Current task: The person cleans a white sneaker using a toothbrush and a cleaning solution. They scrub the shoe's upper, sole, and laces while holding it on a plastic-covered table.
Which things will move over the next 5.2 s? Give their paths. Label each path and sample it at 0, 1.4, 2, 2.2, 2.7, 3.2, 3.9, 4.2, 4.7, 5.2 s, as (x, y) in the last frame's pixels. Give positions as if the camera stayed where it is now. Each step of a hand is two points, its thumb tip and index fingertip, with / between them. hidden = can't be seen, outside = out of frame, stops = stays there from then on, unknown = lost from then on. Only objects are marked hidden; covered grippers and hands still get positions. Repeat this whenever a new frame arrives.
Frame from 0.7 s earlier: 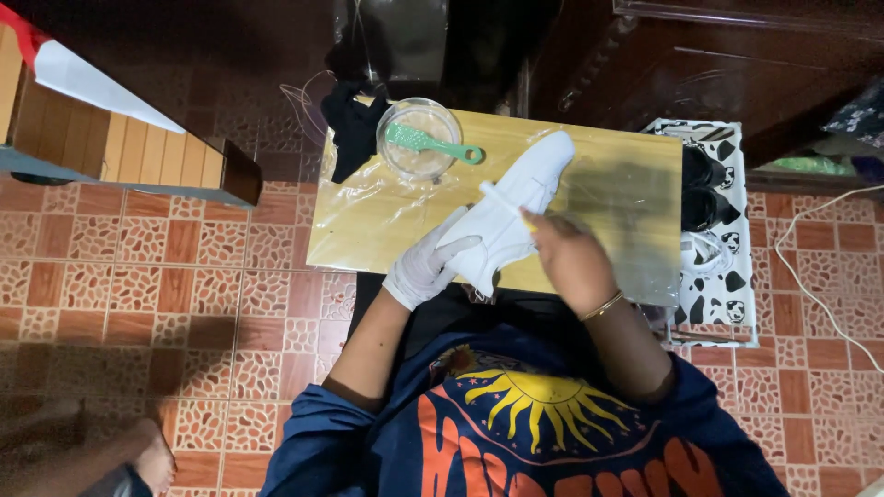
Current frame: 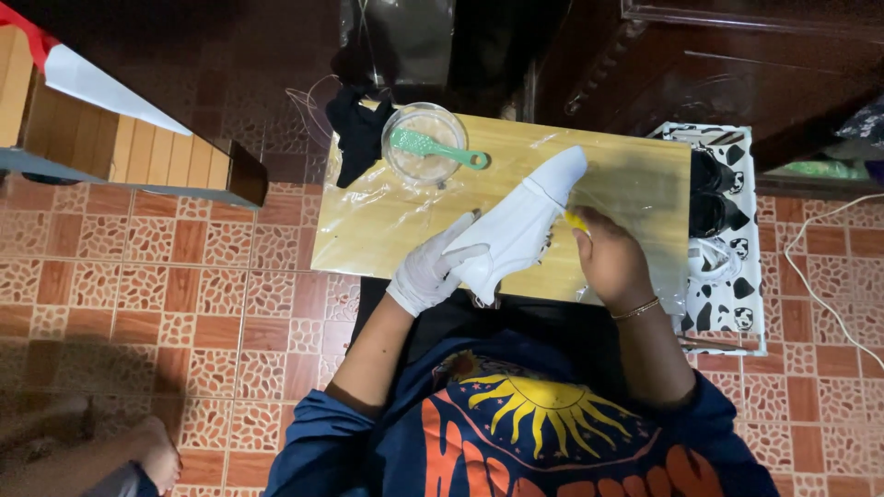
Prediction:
white sneaker: (518, 225) (527, 232) (534, 220) (543, 215) (537, 215) (533, 213) (538, 217) (529, 222) (514, 227) (514, 227)
yellow and white toothbrush: (569, 217) (549, 224) (563, 217) (612, 199) (606, 198) (588, 208) (578, 215) (585, 213) (541, 235) (542, 232)
left hand: (467, 264)/(488, 246) (492, 246)/(488, 208) (504, 225)/(504, 182) (526, 227)/(536, 172) (525, 231)/(520, 179) (526, 229)/(517, 182) (543, 226)/(540, 171) (495, 222)/(509, 148) (389, 184)/(426, 160) (396, 187)/(397, 226)
right hand: (572, 229)/(572, 208) (531, 228)/(558, 221) (543, 221)/(573, 218) (589, 193)/(615, 202) (594, 194)/(608, 202) (566, 208)/(590, 209) (558, 212)/(579, 217) (563, 210)/(588, 215) (522, 240)/(550, 239) (524, 233)/(554, 232)

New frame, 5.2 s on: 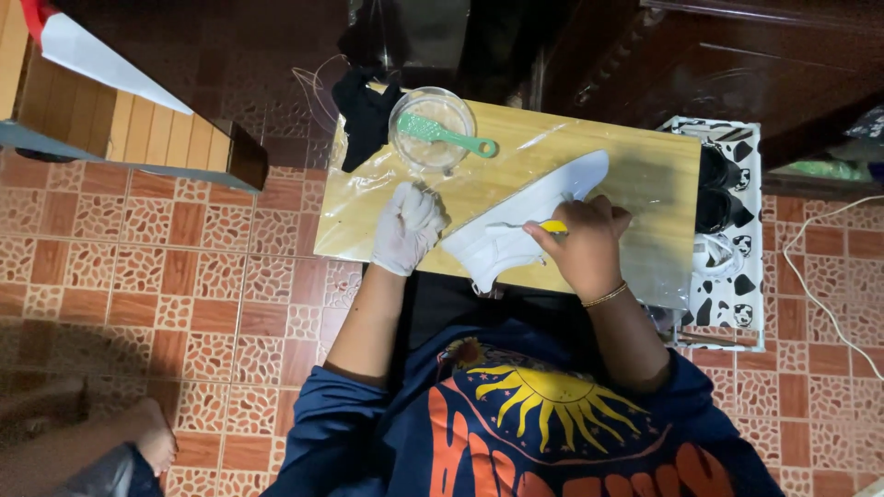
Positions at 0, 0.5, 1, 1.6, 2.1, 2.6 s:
yellow and white toothbrush: (548, 226) (532, 226) (530, 228) (549, 209) (574, 192) (587, 195)
left hand: (403, 177)/(404, 217) (401, 183)/(445, 187) (419, 181)/(458, 189) (394, 184)/(461, 178) (495, 236)/(487, 206) (491, 237)/(486, 201)
right hand: (531, 228)/(561, 227) (515, 230)/(543, 226) (511, 233)/(537, 227) (530, 211)/(564, 211) (560, 189)/(589, 201) (569, 192)/(598, 211)

